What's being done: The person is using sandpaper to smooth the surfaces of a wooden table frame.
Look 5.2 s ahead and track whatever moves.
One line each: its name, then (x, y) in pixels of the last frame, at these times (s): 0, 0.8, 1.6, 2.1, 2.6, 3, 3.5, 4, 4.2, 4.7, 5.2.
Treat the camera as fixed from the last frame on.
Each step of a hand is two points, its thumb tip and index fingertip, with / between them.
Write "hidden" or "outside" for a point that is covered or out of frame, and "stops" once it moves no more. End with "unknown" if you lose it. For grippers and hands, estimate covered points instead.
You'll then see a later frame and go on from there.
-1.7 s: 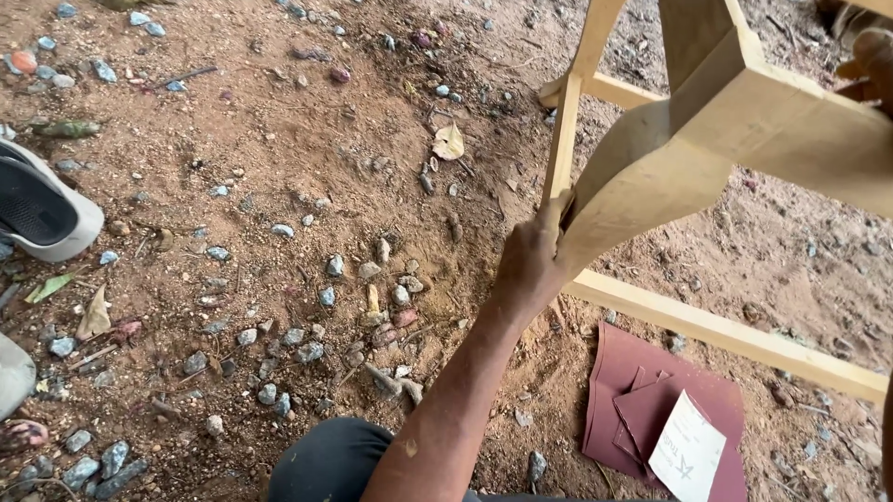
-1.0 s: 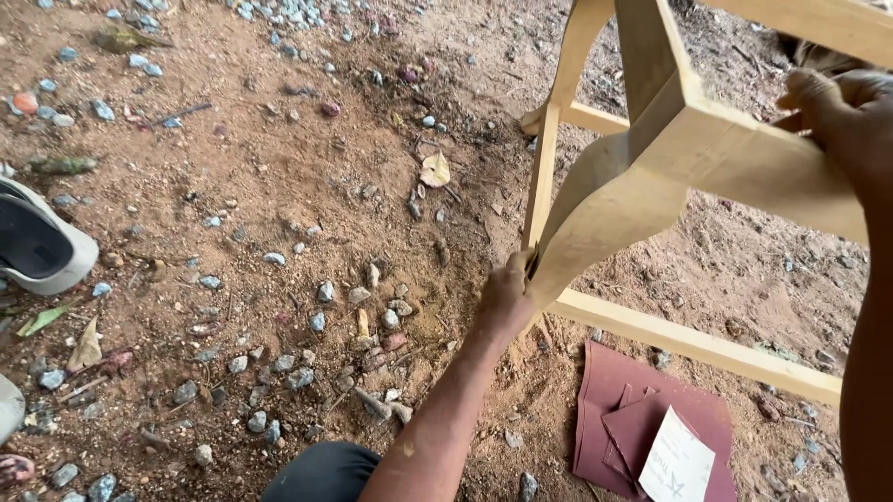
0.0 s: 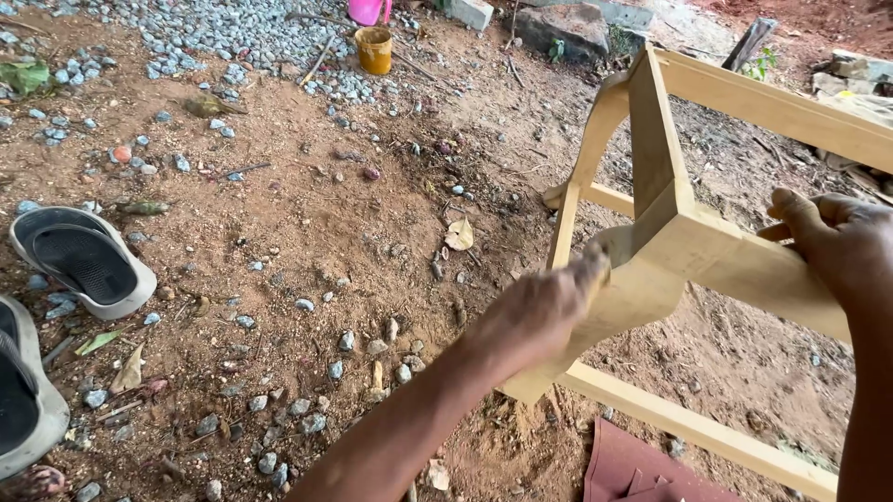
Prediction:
small folded piece of reddish sandpaper: (600, 259) (613, 241) (608, 244) (571, 353) (670, 451) (860, 312) hidden hidden hidden hidden hidden
left hand: (579, 275)/(589, 239) (583, 248)/(586, 235) (588, 245)/(599, 231) (553, 377)/(572, 341) (652, 457)/(650, 438) (681, 307)/(628, 219) (687, 292)/(627, 232) (684, 295)/(612, 222) stops
right hand: (780, 201)/(781, 220) (770, 201)/(769, 226) (762, 207)/(762, 243) (848, 296)/(825, 300) (700, 458)/(676, 436) (846, 307)/(837, 275) (729, 271)/(711, 232) (732, 267)/(704, 232) (705, 263)/(680, 230) (738, 281)/(709, 236) (721, 254)/(688, 215)

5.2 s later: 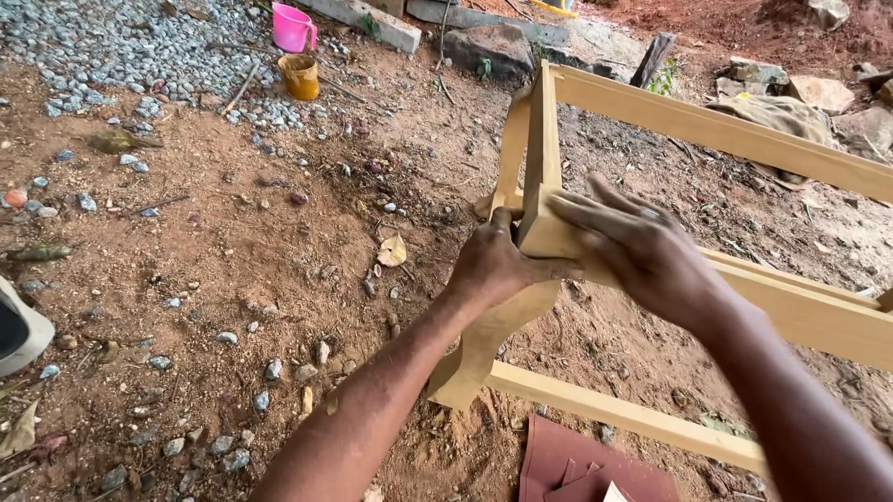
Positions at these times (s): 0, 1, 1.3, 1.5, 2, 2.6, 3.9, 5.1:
left hand: (571, 278)/(509, 217) (556, 245)/(519, 216) (555, 253)/(515, 212) (555, 248)/(523, 217) (564, 254)/(514, 209) stops
right hand: (579, 239)/(550, 206) (533, 194)/(534, 192) (531, 189)/(534, 205) (528, 179)/(531, 187) (538, 180)/(540, 198) (542, 197)/(548, 199) (549, 202)/(538, 178) (552, 203)/(548, 182)

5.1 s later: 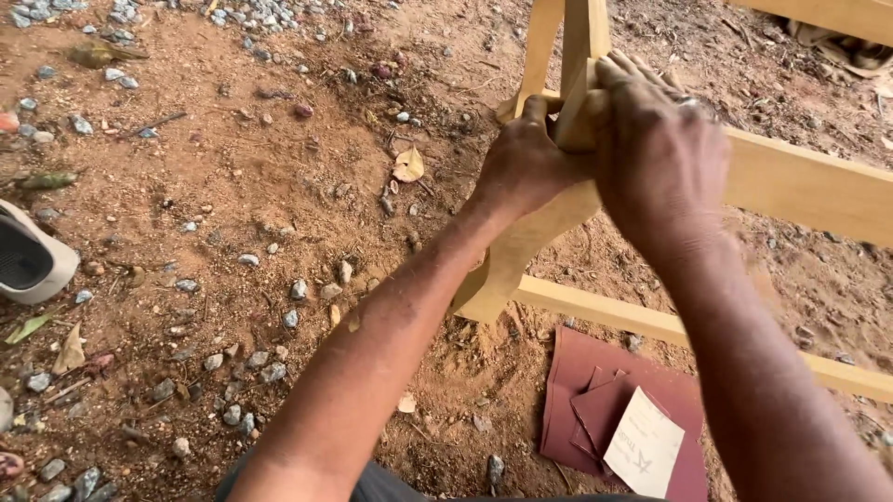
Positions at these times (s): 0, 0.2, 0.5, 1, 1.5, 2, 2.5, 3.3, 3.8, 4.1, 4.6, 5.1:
left hand: (620, 158)/(549, 110) (614, 170)/(544, 108) (592, 117)/(550, 110) (615, 152)/(552, 112) (615, 164)/(550, 106) (614, 163)/(551, 105) (590, 151)/(560, 112) (618, 161)/(553, 113) (612, 162)/(548, 107) (616, 158)/(548, 99) (609, 164)/(547, 106) (607, 165)/(542, 103)
right hand: (611, 99)/(607, 73) (684, 128)/(670, 101) (574, 91)/(574, 69) (618, 117)/(600, 91) (652, 121)/(642, 91) (635, 115)/(629, 76) (566, 75)/(568, 61) (603, 100)/(601, 62) (579, 79)/(578, 51) (618, 121)/(614, 77) (594, 90)/(598, 57) (563, 73)/(573, 82)

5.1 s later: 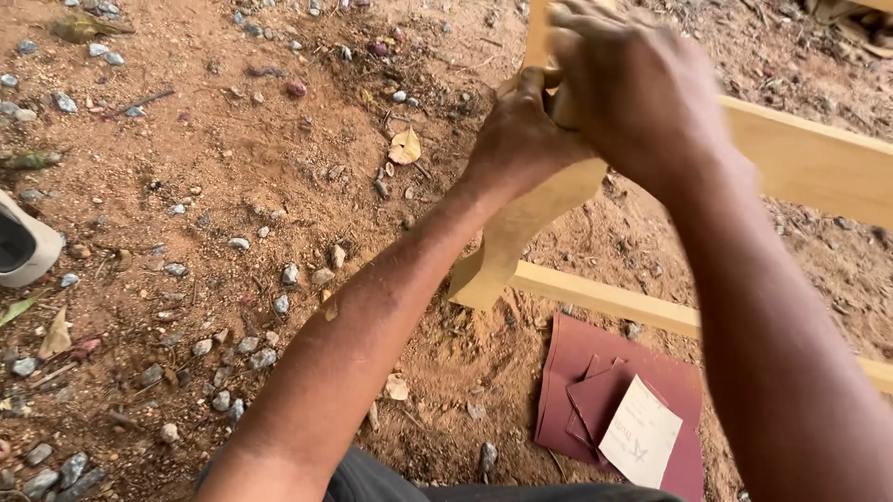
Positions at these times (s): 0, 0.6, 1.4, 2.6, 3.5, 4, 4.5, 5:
right hand: (573, 47)/(584, 56) (613, 68)/(618, 40) (613, 79)/(616, 58) (590, 57)/(591, 29) (601, 75)/(602, 44) (621, 76)/(615, 40) (614, 76)/(616, 31) (582, 64)/(576, 35)

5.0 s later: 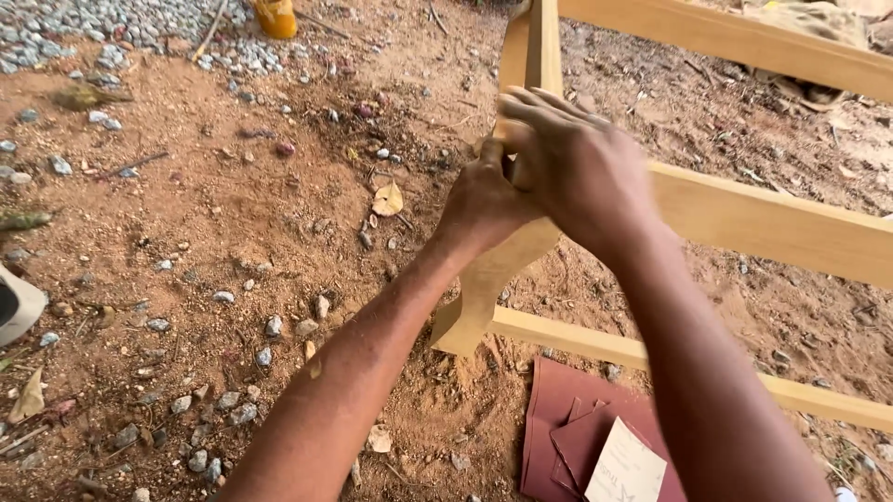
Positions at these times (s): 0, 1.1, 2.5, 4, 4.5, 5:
right hand: (531, 140)/(525, 114) (581, 183)/(570, 147) (615, 166)/(599, 140) (696, 188)/(675, 179) (711, 187)/(688, 178) (674, 178)/(653, 160)

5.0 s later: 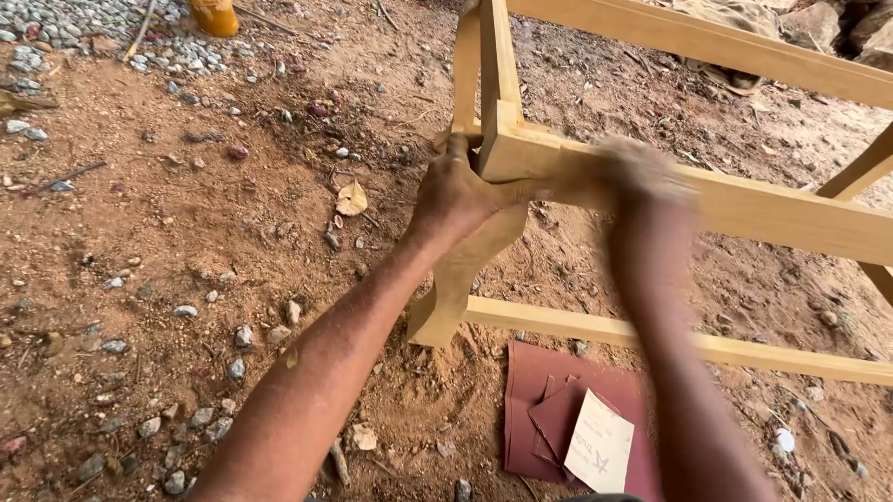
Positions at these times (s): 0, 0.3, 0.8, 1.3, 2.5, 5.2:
left hand: (542, 194)/(474, 140) (538, 196)/(474, 140) (533, 193)/(474, 141) (530, 195)/(474, 141) (525, 191)/(470, 143) (466, 55)/(443, 57)
right hand: (629, 164)/(609, 147) (743, 191)/(721, 185) (707, 186)/(676, 166) (746, 185)/(720, 181) (737, 189)/(713, 168) (543, 380)/(542, 369)

